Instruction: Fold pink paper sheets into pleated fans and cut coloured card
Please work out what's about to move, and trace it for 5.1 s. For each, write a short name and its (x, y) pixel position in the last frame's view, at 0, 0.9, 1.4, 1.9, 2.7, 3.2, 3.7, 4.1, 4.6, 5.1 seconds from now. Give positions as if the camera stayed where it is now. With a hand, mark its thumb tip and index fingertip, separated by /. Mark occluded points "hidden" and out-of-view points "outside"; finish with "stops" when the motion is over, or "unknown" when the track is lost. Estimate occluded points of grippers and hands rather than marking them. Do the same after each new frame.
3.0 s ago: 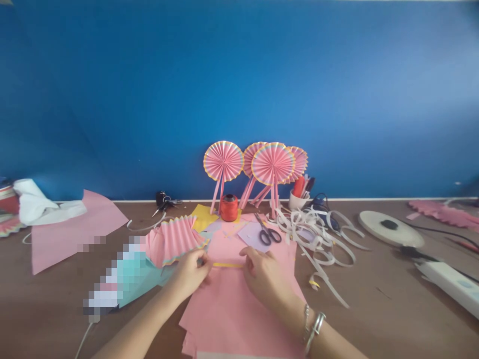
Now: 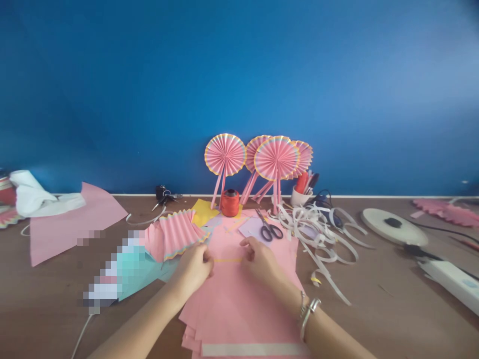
pink paper sheet with taped edge: (244, 304) (246, 305) (253, 305) (255, 304) (252, 307) stops
yellow paper strip: (227, 261) (230, 261) (221, 271) stops
left hand: (207, 261)/(208, 266) (206, 258)/(218, 256) (245, 304)/(251, 297) (245, 304)/(243, 303) (219, 254)/(223, 249) (237, 250)/(239, 255) (233, 275)/(237, 283) (231, 276)/(237, 278) (232, 276)/(237, 279) (235, 276)/(244, 272)
right hand: (253, 262)/(242, 248) (255, 258)/(246, 247) (259, 245)/(253, 231) (252, 235)/(252, 239) (241, 241)/(236, 242) (251, 253)/(247, 255) (259, 261)/(258, 269) stops

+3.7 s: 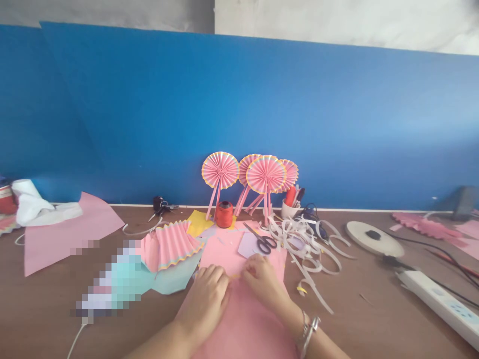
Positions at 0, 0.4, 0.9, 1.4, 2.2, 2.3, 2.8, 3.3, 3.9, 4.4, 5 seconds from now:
yellow paper strip: (237, 278) (232, 278) (232, 278) (233, 276) (237, 274) (237, 274) (244, 275) (245, 275) (251, 274) (245, 287) (245, 287)
left hand: (224, 285)/(228, 293) (223, 286)/(228, 288) (223, 286)/(228, 290) (226, 286)/(235, 282) (227, 288)/(233, 284) (227, 288)/(233, 284) (223, 290)/(231, 286) (223, 290)/(231, 287) (223, 289)/(231, 285) (221, 287)/(234, 269) (241, 302)/(253, 301)
right hand: (250, 271)/(248, 280) (248, 273)/(248, 282) (248, 274)/(247, 283) (249, 275)/(248, 283) (248, 274)/(249, 282) (251, 273)/(253, 281) (263, 276)/(264, 281) (264, 277)/(264, 280) (277, 278)/(269, 274) (269, 253)/(260, 246) (265, 252)/(262, 255)

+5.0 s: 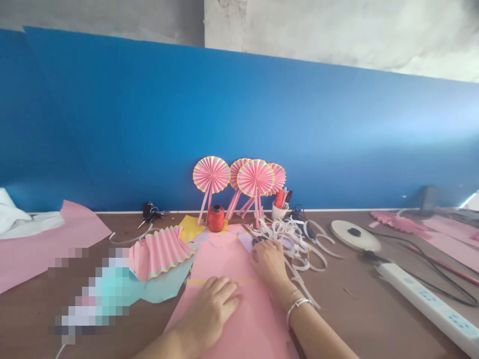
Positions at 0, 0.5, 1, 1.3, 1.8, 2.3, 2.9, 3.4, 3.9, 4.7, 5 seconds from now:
pink paper sheet with taped edge: (232, 323) (223, 326) stops
short yellow paper strip: hidden hidden hidden hidden hidden hidden (241, 249) (247, 275) (248, 283) stops
left hand: (233, 305)/(245, 303) (231, 318)/(228, 327) (226, 319)/(225, 327) (226, 320)/(224, 327) (225, 321)/(223, 327) (223, 315)/(224, 325) (225, 320)/(225, 326) (230, 313)/(247, 294) (234, 313)/(245, 304) (231, 313)/(247, 299) (232, 315)/(248, 293)
right hand: (256, 253)/(254, 257) (257, 255)/(247, 247) (235, 254)/(234, 256) (242, 249)/(239, 252) (241, 249)/(241, 251) (238, 248)/(239, 251) (240, 254)/(237, 254) (253, 273)/(245, 269) (258, 280)/(250, 272) stops

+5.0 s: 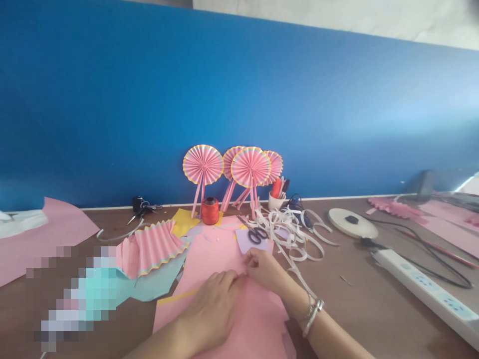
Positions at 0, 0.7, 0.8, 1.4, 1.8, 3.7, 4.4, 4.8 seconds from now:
pink paper sheet with taped edge: (215, 322) (215, 321) (215, 321) (215, 317) (222, 307) (224, 301) stops
short yellow paper strip: (244, 274) (246, 275) (245, 274) (242, 272) (242, 263) stops
left hand: (227, 309)/(243, 285) (227, 307)/(242, 280) (227, 308)/(243, 280) (221, 302)/(242, 274) (216, 289)/(240, 265) (237, 309)/(240, 294) (238, 313)/(237, 302) (238, 316)/(245, 301)
right hand: (255, 273)/(245, 266) (255, 270)/(250, 270) (251, 269)/(254, 274) (246, 271)/(251, 275) (245, 261)/(250, 270) (255, 236)/(251, 242) (240, 223)/(237, 224) (244, 221)/(241, 220)

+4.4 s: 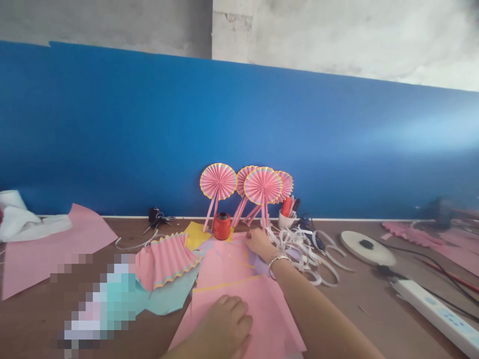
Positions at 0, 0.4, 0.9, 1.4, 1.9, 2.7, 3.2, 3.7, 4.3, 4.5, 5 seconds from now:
pink paper sheet with taped edge: (239, 319) (240, 322) (239, 327) (239, 327) (239, 327) (239, 327) (237, 326) (236, 329) (236, 328) (237, 327) (242, 326)
light blue paper strip: hidden hidden (233, 259) (222, 273) (218, 280) (218, 288) (217, 287) (218, 287) (217, 287) (226, 287) (229, 289)
left hand: (250, 339)/(249, 326) (250, 341)/(258, 326) (218, 254)/(218, 253) (210, 273)/(209, 276) (199, 279)/(202, 282) (195, 287)/(198, 293) (194, 289)/(198, 293) (194, 290)/(198, 294) (192, 285)/(204, 283) (215, 306)/(230, 297) (223, 310)/(229, 304)
right hand: (250, 240)/(247, 240) (255, 238)/(252, 237) (248, 263)/(251, 265) (238, 276)/(241, 278) (238, 283)/(232, 285) (238, 290)/(229, 279) (238, 292)/(229, 279) (238, 293)/(228, 279) (242, 277)/(234, 271) (243, 276)/(235, 271) (258, 246)/(254, 244)

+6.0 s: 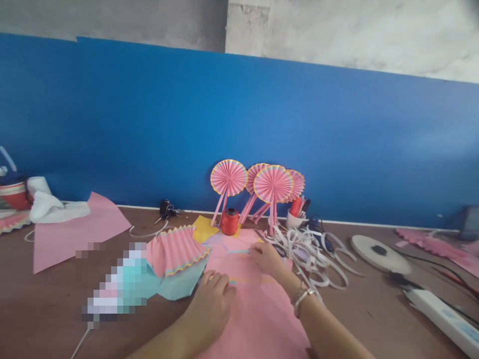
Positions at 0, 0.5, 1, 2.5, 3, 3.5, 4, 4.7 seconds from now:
pink paper sheet with taped edge: (249, 321) (244, 325) (244, 324) (244, 326) stops
light blue paper strip: (233, 283) hidden hidden hidden hidden hidden hidden (217, 286)
light blue paper strip: (239, 252) (244, 275) (243, 281) (247, 283) (248, 285) stops
left hand: (227, 303)/(233, 300) (226, 299)/(233, 302) (225, 295)/(233, 300) (226, 297)/(236, 293) (228, 297)/(237, 292) (226, 298)/(235, 293) (226, 302)/(239, 299) (195, 281)/(201, 272)
right hand: (254, 253)/(255, 262) (259, 271)/(261, 277) (259, 278)/(262, 283) (271, 283)/(279, 285) (274, 285)/(279, 285) (273, 285)/(277, 288) (281, 261)/(277, 262) (281, 258)/(272, 252)

